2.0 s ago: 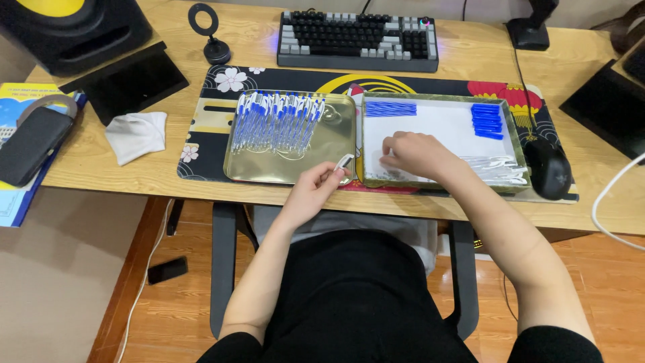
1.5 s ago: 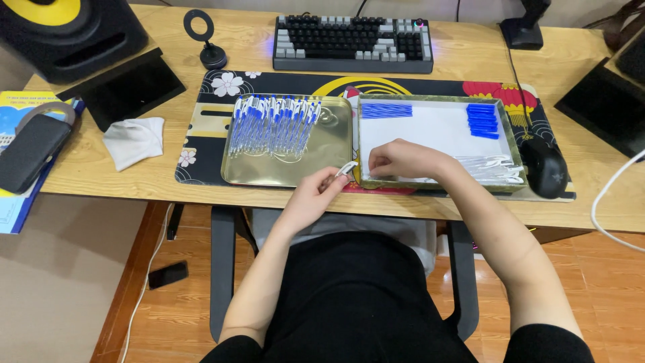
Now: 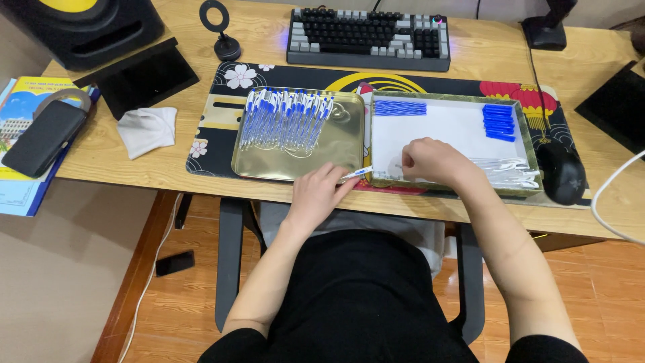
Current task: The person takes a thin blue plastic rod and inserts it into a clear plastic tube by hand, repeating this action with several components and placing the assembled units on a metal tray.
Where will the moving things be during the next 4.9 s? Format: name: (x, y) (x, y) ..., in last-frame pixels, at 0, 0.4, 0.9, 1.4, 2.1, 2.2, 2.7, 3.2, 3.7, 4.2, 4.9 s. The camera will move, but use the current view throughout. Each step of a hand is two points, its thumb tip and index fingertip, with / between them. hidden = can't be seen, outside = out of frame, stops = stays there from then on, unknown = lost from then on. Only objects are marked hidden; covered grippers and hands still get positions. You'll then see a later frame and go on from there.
clear pen barrel with white clip: (355, 174) (360, 178) (375, 176) (373, 165) (383, 177) (384, 177) (382, 178) (379, 174) (383, 176) (377, 176) (356, 174)
left hand: (355, 183)/(346, 177) (366, 185)/(365, 178) (380, 187)/(382, 184) (369, 171)/(378, 163) (379, 184)/(383, 173) (379, 184)/(384, 173) (380, 188)/(383, 173) (378, 185)/(381, 175) (378, 188)/(382, 178) (374, 187)/(378, 176) (366, 179)/(362, 172)
right hand: (402, 174)/(408, 173) (394, 178)/(398, 170) (387, 186)/(387, 176) (413, 169)/(412, 162) (408, 175)/(405, 168) (408, 175)/(404, 169) (403, 173)/(398, 171) (408, 125)/(408, 123) (401, 112)/(400, 108) (403, 107)/(400, 107) (378, 176)/(371, 176)

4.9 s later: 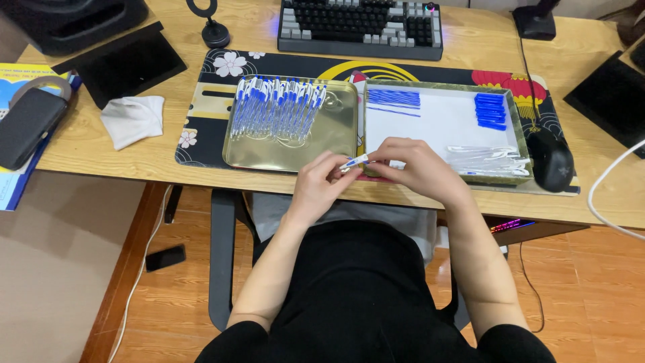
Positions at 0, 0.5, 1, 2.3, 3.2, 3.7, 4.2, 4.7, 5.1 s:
clear pen barrel with white clip: (349, 165) (355, 169) (369, 174) (374, 170) (373, 170) (361, 167) stops
thin blue ink refill: (371, 162) (385, 171) (412, 151) (426, 153) (399, 161) hidden hidden hidden hidden
left hand: (359, 171)/(356, 164) (359, 176)/(358, 172) (372, 182)/(372, 178) (370, 178)/(379, 164) (372, 177)/(379, 161) (366, 173)/(373, 158) stops
right hand: (372, 167)/(364, 167) (403, 173)/(396, 168) (394, 157)/(386, 172) (422, 155)/(410, 153) (411, 153)/(415, 144) (464, 123)/(464, 121) (483, 131)/(484, 128) (486, 129)/(485, 120) (484, 124)/(492, 124)

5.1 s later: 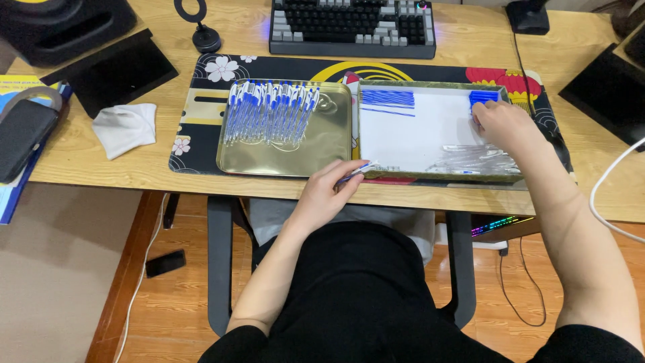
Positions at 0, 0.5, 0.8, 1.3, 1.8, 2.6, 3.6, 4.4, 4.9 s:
clear pen barrel with white clip: (355, 172) (359, 176) (354, 179) (357, 186) (359, 185) (356, 184) (355, 183) (361, 181) (364, 174)
short blue pen plunger: hidden (460, 114) (428, 151) (393, 168) (396, 169) (389, 178) (370, 179) hidden hidden
left hand: (360, 178)/(367, 163) (361, 181)/(369, 168) (359, 183)/(365, 170) (368, 192)/(372, 177) (368, 189)/(377, 174) (371, 187)/(374, 178) (370, 184)/(370, 176) (361, 183)/(365, 173) (358, 179)/(363, 167)
right hand: (479, 121)/(487, 121) (462, 117)/(461, 103) (428, 151)/(430, 138) (396, 175)/(391, 161) (389, 170)/(384, 168) (377, 181)/(369, 181) (374, 178)/(373, 174) (369, 181)/(364, 176) (382, 173)/(377, 169)

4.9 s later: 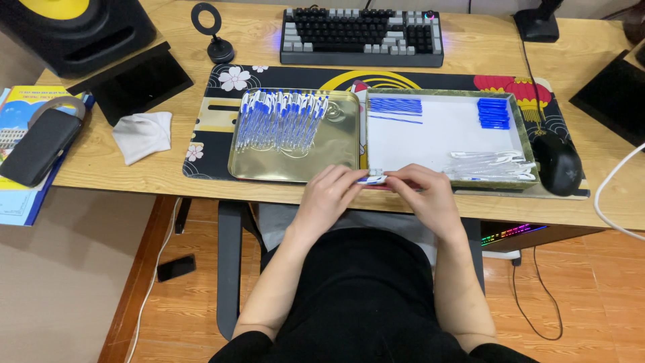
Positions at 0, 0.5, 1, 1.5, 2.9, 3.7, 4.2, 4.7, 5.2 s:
right hand: (388, 180)/(383, 176) (401, 179)/(380, 177) (403, 178)/(382, 175) (410, 169)/(382, 163) (401, 173)/(376, 171) (408, 169)/(378, 169) (396, 177)/(379, 174) (409, 165)/(388, 156) (403, 168)/(385, 166)

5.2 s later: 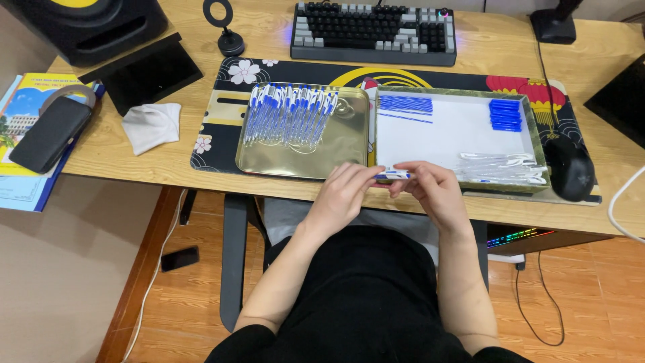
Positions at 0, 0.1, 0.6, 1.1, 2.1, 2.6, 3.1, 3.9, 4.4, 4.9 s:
clear pen barrel with white clip: (384, 174) (378, 171) (297, 96) (305, 94) hidden hidden hidden hidden hidden hidden
left hand: (372, 179)/(383, 170) (367, 176)/(379, 166) (299, 107)/(297, 89) (320, 108)/(318, 108) (340, 112)/(337, 113) (375, 160)/(375, 159) (382, 184)/(388, 169) (375, 185)/(386, 168) stops
right hand: (415, 167)/(396, 164) (429, 157)/(408, 152) (436, 150)/(423, 146) (433, 149)/(420, 145) (432, 149)/(419, 145) (449, 142)/(439, 142) (492, 148)/(488, 145) (489, 157)/(486, 159) (486, 156)/(484, 158) (479, 154)/(478, 159)

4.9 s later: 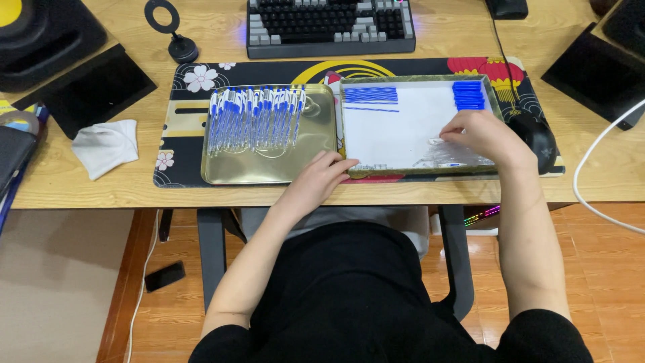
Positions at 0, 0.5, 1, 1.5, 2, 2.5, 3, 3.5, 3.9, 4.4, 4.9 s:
clear pen barrel with white clip: (451, 139) (452, 134) (446, 124) (444, 120) (381, 173) (368, 196) (326, 161) (307, 149) (293, 169) (306, 166) (316, 172)
left hand: (347, 177)/(356, 160) (348, 176)/(357, 163) (350, 173)/(356, 159) (349, 166)/(358, 158) (363, 159)/(381, 169) (368, 189)/(382, 187) (325, 169)/(325, 159) (319, 174)/(320, 149) (306, 171)/(305, 163) (321, 174)/(313, 162) (329, 180)/(324, 170)
right hand: (445, 136)/(445, 142) (444, 136)/(441, 132) (441, 122)/(439, 119) (434, 123)/(430, 116) (368, 187)/(353, 194) (399, 192)/(379, 187) (537, 112)/(532, 104) (532, 116)/(527, 117) (426, 114)/(419, 112) (353, 167)/(350, 160) (355, 162)/(352, 159)

